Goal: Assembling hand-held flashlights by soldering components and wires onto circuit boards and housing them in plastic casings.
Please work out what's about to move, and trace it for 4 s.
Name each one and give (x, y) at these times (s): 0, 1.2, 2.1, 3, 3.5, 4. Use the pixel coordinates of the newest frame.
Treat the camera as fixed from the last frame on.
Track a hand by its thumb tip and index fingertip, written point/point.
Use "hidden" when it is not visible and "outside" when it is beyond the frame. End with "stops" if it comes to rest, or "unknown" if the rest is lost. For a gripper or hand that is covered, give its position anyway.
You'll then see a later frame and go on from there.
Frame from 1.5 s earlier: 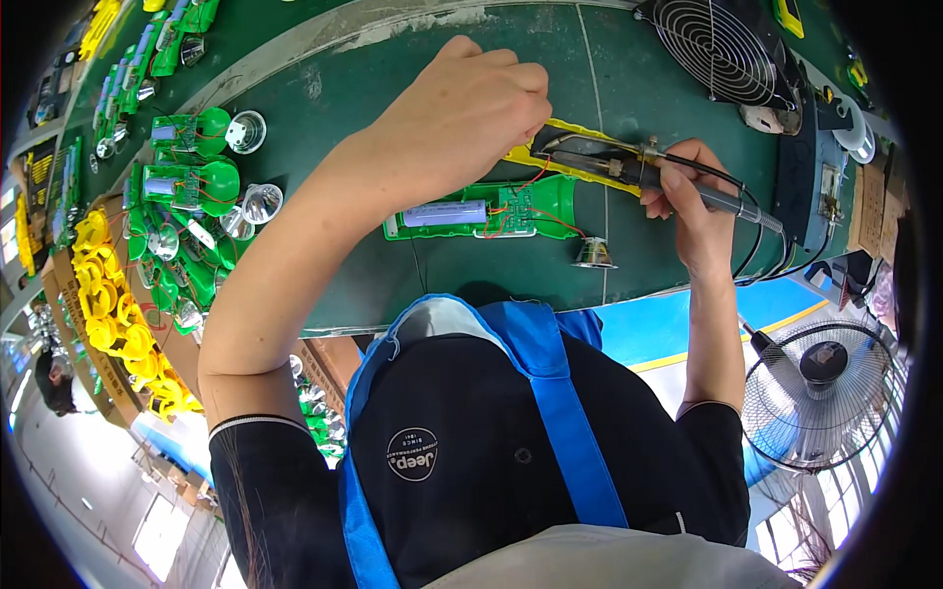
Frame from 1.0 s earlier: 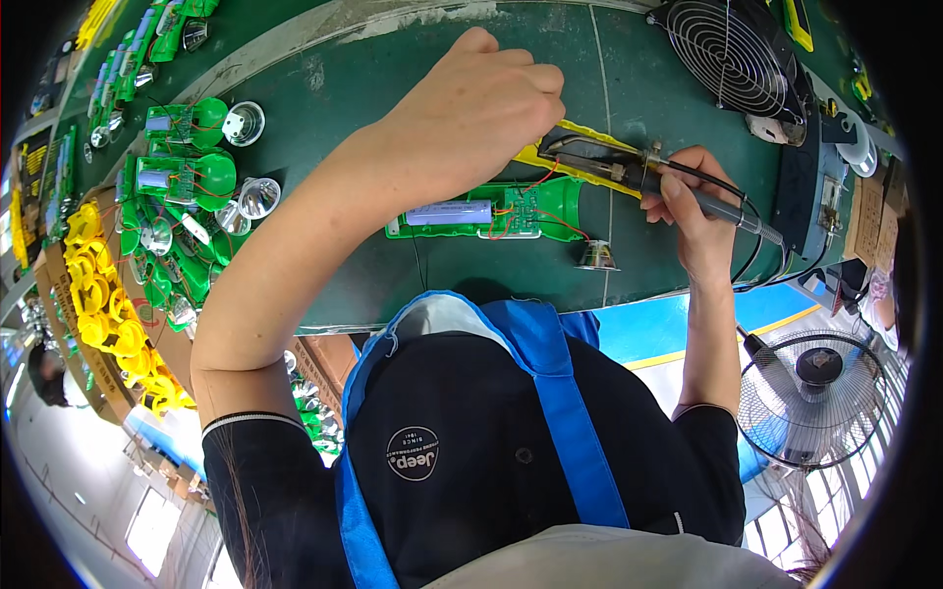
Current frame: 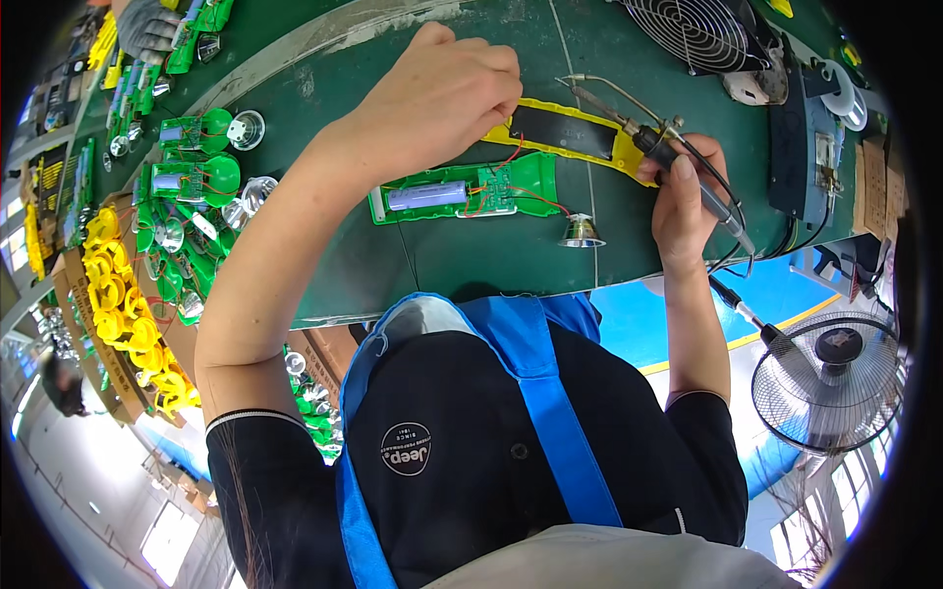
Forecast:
soldering iron with solder feed tube: (667, 156) (701, 165) (684, 164) (710, 164) (706, 175) (664, 192)
yellow casing half with solar panel: (567, 133) (548, 145) (566, 151) (577, 147) (536, 132) (536, 132)
green flashlight half with battery and circuit board: (469, 191) (469, 191) (469, 191) (469, 191) (469, 191) (528, 196)
left hand: (501, 110)/(494, 113) (551, 150)/(551, 148) (553, 147)/(540, 157) (529, 145)/(536, 141) (450, 220)/(462, 207) (510, 198)/(503, 199)
right hand: (682, 158)/(672, 142) (719, 154)/(699, 148) (676, 155)/(673, 149) (735, 177)/(715, 156) (727, 186)/(712, 164) (679, 179)/(663, 178)

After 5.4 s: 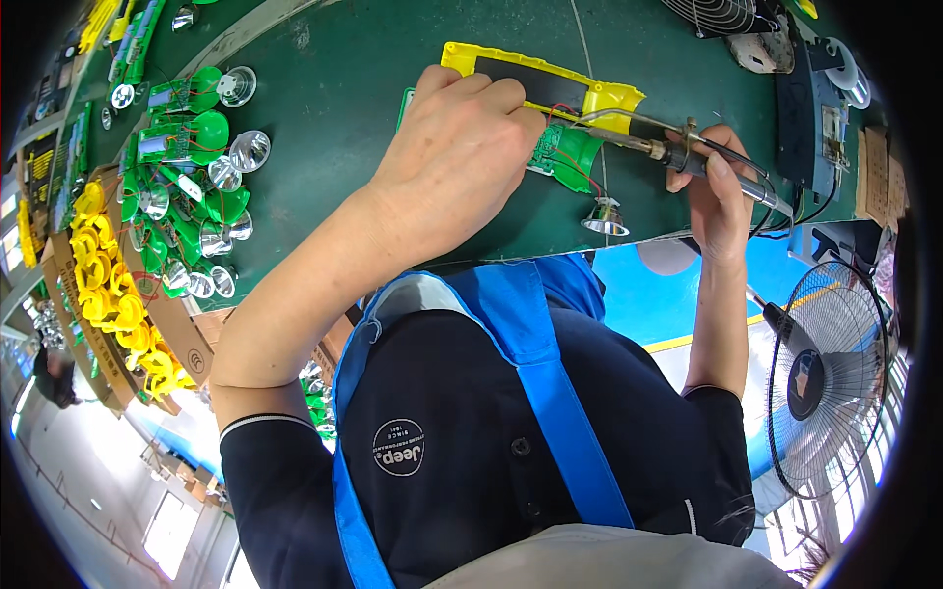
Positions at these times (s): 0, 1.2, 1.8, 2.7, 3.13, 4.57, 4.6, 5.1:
soldering iron with solder feed tube: (690, 162) (717, 164) (723, 176) (743, 139) (709, 73) (725, 85) (721, 91) (742, 119)
bunch of green flashlight halves: hidden outside outside outside (234, 469) hidden hidden hidden
right hand: (717, 156)/(693, 146) (742, 173)/(723, 161) (750, 188)/(733, 169) (761, 155)/(743, 141) (743, 90)/(703, 68) (747, 109)/(702, 84) (749, 111)/(706, 85) (765, 145)/(726, 111)

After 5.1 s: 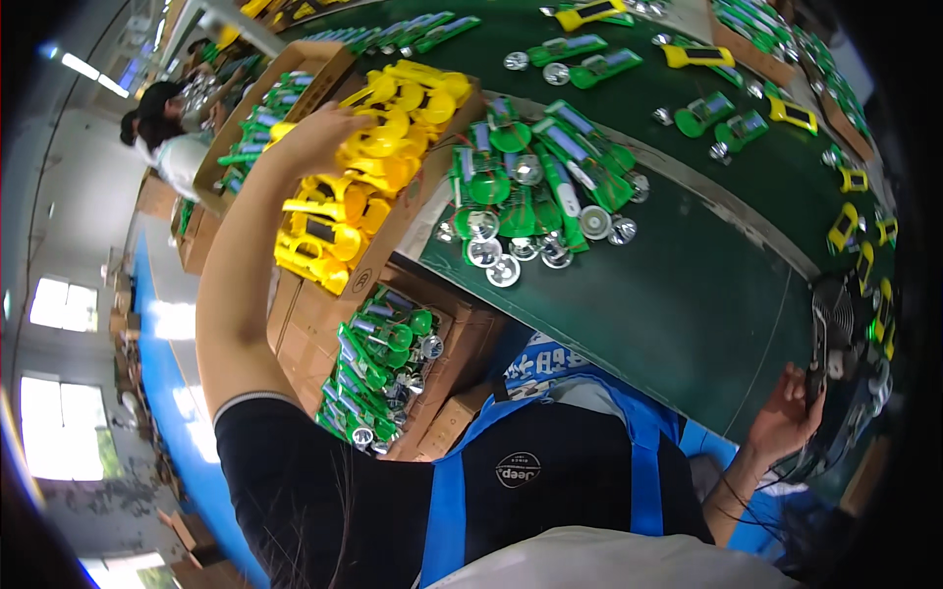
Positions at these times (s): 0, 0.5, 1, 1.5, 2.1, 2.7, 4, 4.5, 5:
soldering iron with solder feed tube: (815, 380) (807, 399) (813, 437) (811, 441) (780, 353) (777, 333) (769, 416) (758, 414) (755, 412)
yellow casing half with solar panel: hidden (498, 125) (734, 316) (742, 307) (740, 327) (739, 318) (756, 314) stops
yellow casing half with solar panel: hidden (536, 92) (762, 265) (776, 263) (736, 253) stops
yellow casing half with solar panel: hidden (533, 107) (703, 247) (723, 261) (744, 277) stops
yellow casing half with solar panel: hidden (570, 123) (760, 280) (773, 281) (775, 290) stops
green flashlight half with battery and circuit board: hidden hidden hidden hidden (752, 141) (679, 270) (733, 350) stops
left hand: (335, 167)/(369, 122) (505, 142)/(571, 90) (747, 290)/(766, 260) (739, 295)/(761, 276) (754, 149)/(760, 127) (678, 280)/(677, 231) (721, 352)/(733, 349) (717, 351)/(725, 349) (719, 348)/(723, 348)
right hand: (818, 395)/(811, 374) (817, 416)/(816, 395) (818, 450)/(818, 431) (815, 455)/(817, 433) (779, 368)/(784, 351) (775, 343)/(779, 324) (779, 421)/(774, 414) (764, 411)/(764, 410) (758, 412)/(760, 408)

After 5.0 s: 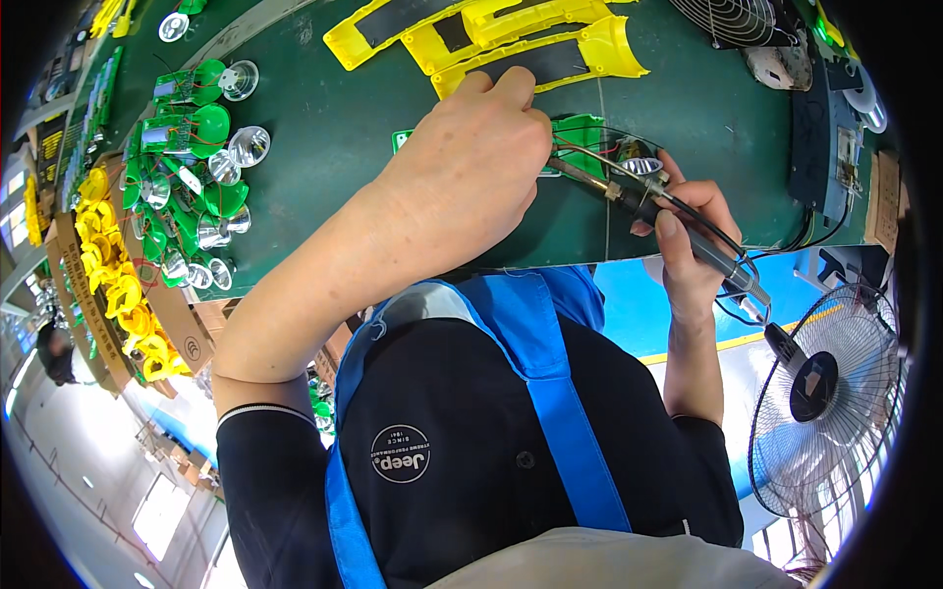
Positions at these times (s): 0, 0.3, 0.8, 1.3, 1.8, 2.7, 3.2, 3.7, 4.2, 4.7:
soldering iron with solder feed tube: (656, 214) (667, 212) (714, 202) (728, 136) (655, 163) (663, 160) (654, 157) (665, 156) (673, 162) (721, 149)
yellow casing half with solar panel: (541, 60) (541, 60) (541, 60) (541, 60) (550, 126) (552, 126) (549, 126) (554, 128) (558, 127) (565, 131)
green flashlight half with battery and circuit board: (548, 147) (548, 148) (543, 147) (453, 177) (472, 180) stops
left hand: (506, 155)/(512, 151) (507, 155)/(510, 150) (503, 154)/(506, 150) (600, 155)/(592, 145) (468, 119)/(475, 115) (502, 114)/(493, 106) (504, 112)/(491, 107) (501, 110)/(490, 105) (499, 110)/(490, 108) (476, 164)/(491, 146)
right hand: (660, 213)/(665, 200) (673, 214)/(678, 201) (737, 218)/(724, 182) (698, 117)/(744, 88) (614, 170)/(645, 127) (657, 141)/(654, 138) (650, 142)/(649, 138) (682, 147)/(672, 139) (689, 157)/(678, 143) (746, 167)/(734, 138)

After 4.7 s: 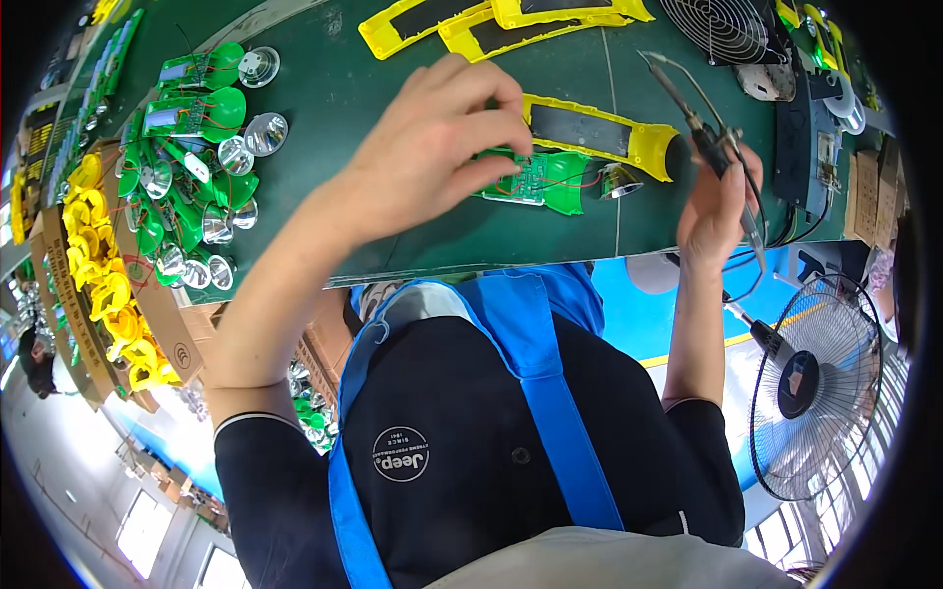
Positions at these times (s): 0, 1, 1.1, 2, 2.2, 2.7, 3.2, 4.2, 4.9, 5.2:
soldering iron with solder feed tube: (715, 153) (699, 145) (699, 152) (697, 165) (706, 158) (719, 161) (713, 158) (680, 179) (650, 195) (661, 198)
yellow casing half with solar panel: (586, 134) (562, 134) (562, 135) (567, 141) (569, 141) (545, 127) stops
green flashlight half with battery and circuit board: (508, 180) (508, 180) (508, 180) (508, 180) (508, 180) (508, 180) (508, 180) (541, 188) stops
left hand: (501, 163)/(519, 145) (553, 146)/(561, 139) (550, 144)/(558, 136) (552, 139)/(546, 141) (546, 141)/(551, 140) (503, 135)/(515, 127) (447, 218)/(454, 200) (509, 198)/(515, 195) (502, 192)/(514, 190) (501, 191)/(513, 192)
right hand: (738, 168)/(726, 143) (717, 144)/(695, 127) (714, 139)/(694, 131) (710, 151)/(694, 149) (727, 151)/(705, 143) (747, 168)/(724, 151) (742, 169)/(717, 151) (703, 168)/(681, 160) (657, 183)/(653, 173) (672, 185)/(661, 176)

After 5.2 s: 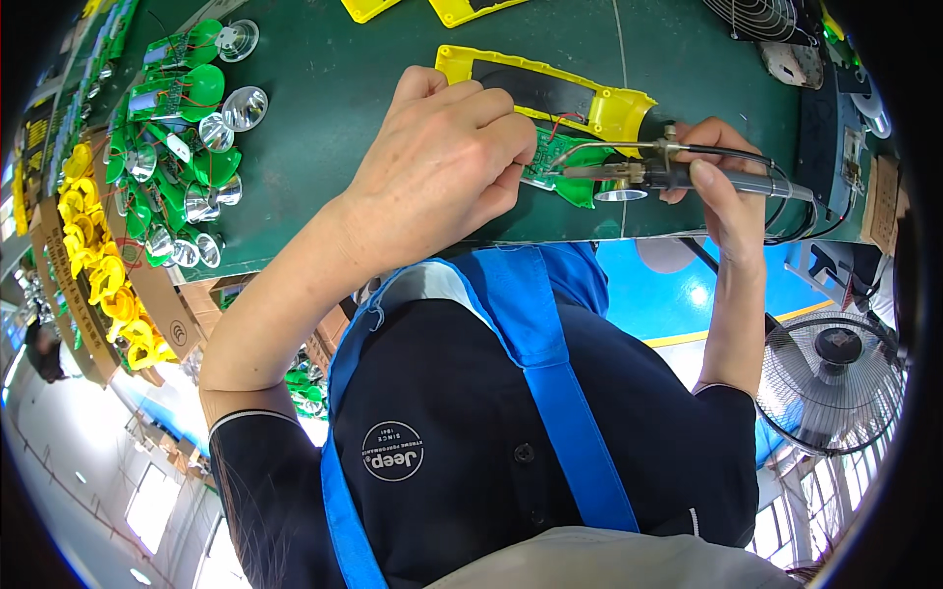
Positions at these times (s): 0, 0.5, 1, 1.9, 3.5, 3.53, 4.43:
soldering iron with solder feed tube: (675, 175) (729, 164) (726, 41) (672, 94) (697, 192) (689, 181) (656, 165)
yellow casing half with solar panel: (542, 88) (542, 88) (519, 131) hidden hidden hidden hidden
yellow casing half with solar panel: hidden hidden outside (611, 78) (540, 25) stops
green flashlight half with battery and circuit board: (538, 161) (522, 148) (525, 170) hidden hidden hidden hidden
left hand: (497, 158)/(508, 159) (514, 101)/(525, 77) (459, 178)/(482, 126) unknown
right hand: (688, 161)/(676, 152) (752, 163)/(719, 142) outside (651, 97)/(670, 78) (719, 197)/(705, 177) (710, 187)/(696, 169) (664, 161)/(667, 153)

